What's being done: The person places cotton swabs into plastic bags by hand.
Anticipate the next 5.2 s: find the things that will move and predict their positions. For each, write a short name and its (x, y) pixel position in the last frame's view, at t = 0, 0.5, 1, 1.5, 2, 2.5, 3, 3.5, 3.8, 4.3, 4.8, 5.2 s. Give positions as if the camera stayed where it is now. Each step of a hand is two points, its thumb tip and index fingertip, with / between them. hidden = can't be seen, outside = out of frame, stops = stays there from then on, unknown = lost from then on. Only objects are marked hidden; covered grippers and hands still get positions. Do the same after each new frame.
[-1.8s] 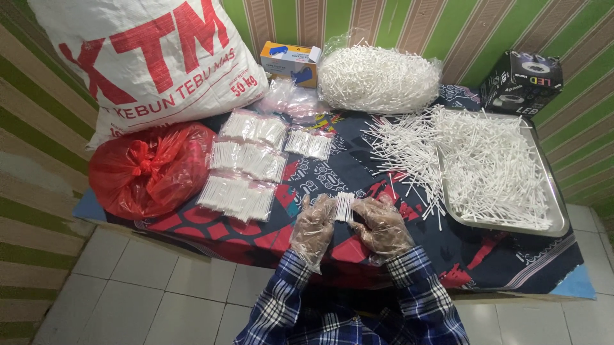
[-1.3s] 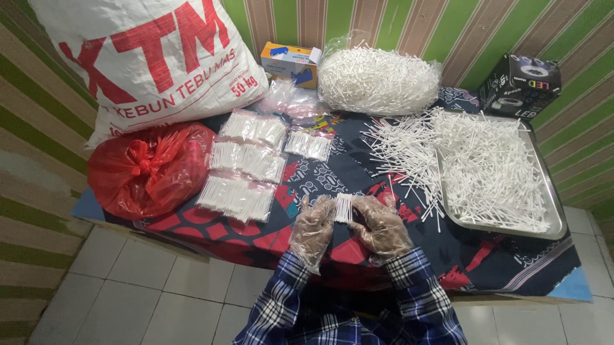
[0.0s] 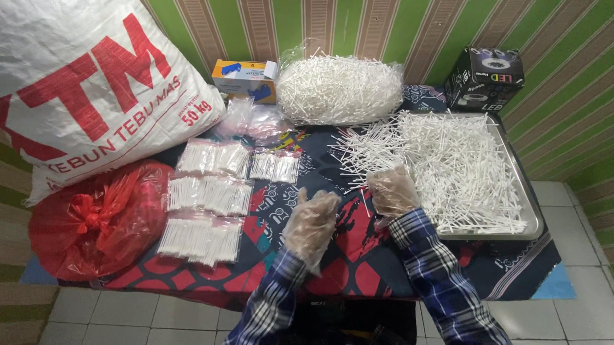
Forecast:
small bunch of cotton swabs: hidden hidden hidden (375, 180) (372, 185) (352, 182) (349, 184) (323, 177) (330, 184) (345, 193) (342, 190) (321, 181)
left hand: (332, 214)/(338, 212) (352, 197)/(359, 191) (374, 189)/(381, 177) (380, 187)/(383, 182) (373, 187)/(375, 182) (361, 181)/(360, 174) (354, 185)/(357, 181) (328, 175)/(328, 170) (334, 181)/(334, 177) (351, 189)/(352, 184) (351, 188)/(352, 184) (333, 175)/(333, 170)
right hand: (365, 174)/(364, 171) (377, 180)/(376, 179) (390, 191)/(385, 191) (380, 178)/(381, 169) (381, 173)/(388, 163) (371, 188)/(378, 182) (365, 202)/(365, 187) (378, 208)/(371, 212) (375, 204)/(377, 203) (355, 201)/(357, 195) (351, 201)/(352, 195) (363, 200)/(361, 197)

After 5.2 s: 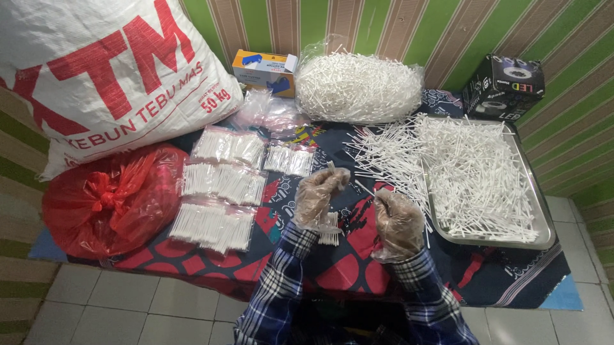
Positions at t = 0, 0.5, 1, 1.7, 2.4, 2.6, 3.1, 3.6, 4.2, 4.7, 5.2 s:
small bunch of cotton swabs: (334, 175) (362, 195) (354, 193) (351, 187) (353, 192) (352, 198) (349, 212) (347, 226) (340, 225) hidden hidden
left hand: (346, 170)/(347, 166) (368, 201)/(375, 193) (363, 195)/(366, 192) (356, 187)/(359, 184) (359, 192)/(361, 186) (365, 198)/(369, 191) (360, 209)/(362, 199) (333, 204)/(331, 195) (331, 249)/(321, 220) stops
right hand: (374, 197)/(373, 193) (370, 185)/(366, 183) (376, 209)/(381, 207) (388, 198)/(385, 193) (365, 198)/(365, 191) (365, 193)/(368, 183) (366, 200)/(362, 191) (349, 210)/(345, 208) (340, 215)/(339, 211) (342, 227)/(338, 208) (344, 226)/(342, 198)

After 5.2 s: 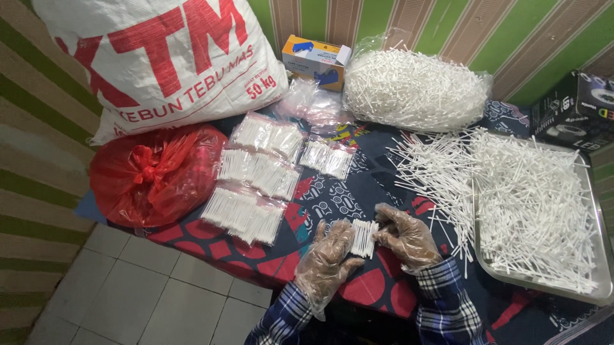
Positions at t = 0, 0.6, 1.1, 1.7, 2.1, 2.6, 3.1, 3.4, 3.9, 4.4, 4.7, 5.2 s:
small clear plastic bag: hidden hidden hidden hidden (328, 110) (330, 113) (340, 111) (370, 125) (392, 170) (394, 168) (395, 165) (409, 172)
left hand: (361, 261)/(354, 232) (352, 247)/(350, 226) (359, 209)/(357, 203) (328, 140)/(321, 145) (327, 124)/(323, 117) (322, 117)/(321, 116) (341, 108)/(337, 112) (380, 137)/(377, 139) (411, 181)/(406, 180) (404, 173)/(403, 167) (399, 167)/(394, 164) (411, 179)/(411, 174)
right hand: (375, 238)/(377, 208) (385, 218)/(383, 204) (384, 194)/(382, 191) (347, 148)/(356, 153) (326, 130)/(333, 120) (334, 129)/(335, 134) (339, 126)/(349, 126) (372, 145)/(379, 124) (400, 176)/(401, 176) (405, 178)/(401, 175) (411, 174)/(406, 175) (403, 180)/(405, 174)

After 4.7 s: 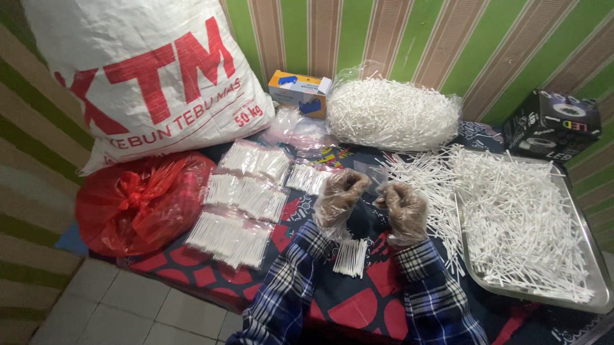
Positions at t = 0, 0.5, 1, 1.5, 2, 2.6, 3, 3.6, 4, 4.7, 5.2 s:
small clear plastic bag: (370, 177) (382, 182) (380, 179) (381, 184) (377, 181) (376, 183) (379, 183) (376, 179) (370, 186) (372, 187) (364, 186)
left hand: (373, 178)/(370, 177) (382, 186)/(382, 182) (374, 183)/(379, 184) (381, 187)/(382, 185) (381, 189)/(381, 188) (381, 185)/(376, 186) (374, 183)/(374, 186) (373, 183)/(369, 184) (365, 186)/(360, 189) (371, 188)/(368, 165) (349, 197)/(371, 193)
right hand: (386, 185)/(382, 186) (379, 190)/(381, 185) (377, 193)/(379, 188) (373, 194)/(376, 190) (382, 193)/(382, 189) (383, 188)/(387, 186) (380, 191)/(384, 191) (378, 191)/(381, 200) (384, 196)/(384, 186) (371, 189)/(386, 187) (374, 197)/(379, 191)

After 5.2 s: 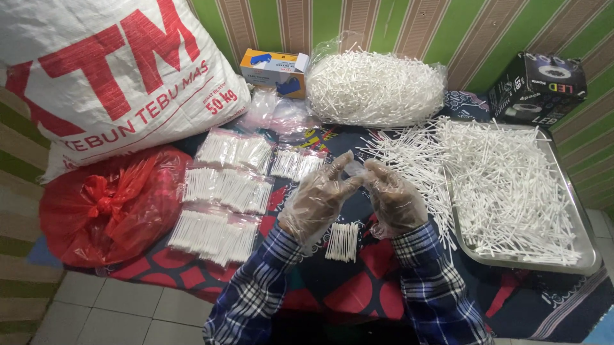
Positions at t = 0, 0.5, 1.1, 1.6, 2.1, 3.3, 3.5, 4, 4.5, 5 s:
small clear plastic bag: (354, 172) (346, 188) (325, 189) (330, 193) (338, 191) (342, 191) (341, 193) (342, 193) (345, 199) (356, 207)
left hand: (339, 186)/(362, 180) (328, 193)/(352, 184) (307, 199)/(307, 193) (289, 185)/(315, 182) (312, 195)/(311, 174) (327, 199)/(325, 199) (327, 200)/(326, 199) (328, 200)/(327, 196) (336, 193)/(331, 202) (347, 200)/(354, 200)
right hand: (365, 182)/(370, 175) (362, 198)/(362, 187) (369, 242)/(366, 220) (371, 218)/(372, 226) (363, 224)/(363, 226) (373, 204)/(371, 200) (372, 205)/(370, 201) (370, 206)/(376, 200) (382, 204)/(387, 193) (396, 215)/(381, 192)

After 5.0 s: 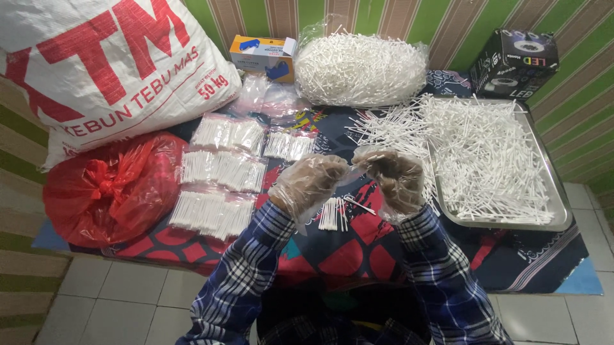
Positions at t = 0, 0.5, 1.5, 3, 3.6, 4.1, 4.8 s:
small clear plastic bag: (345, 176) (343, 172) (349, 173) (332, 170) (340, 174) (345, 174) (347, 174)
left hand: (337, 170)/(343, 170) (338, 176)/(340, 178) (349, 172)/(347, 175) (323, 171)/(317, 165) (305, 153)/(309, 141) (340, 161)/(347, 168) (335, 165)/(341, 174)
right hand: (380, 176)/(366, 157) (354, 175)/(356, 164) (368, 177)/(366, 164) (354, 198)/(352, 204) (371, 167)/(372, 160) (360, 165)/(360, 154) (367, 181)/(368, 156)

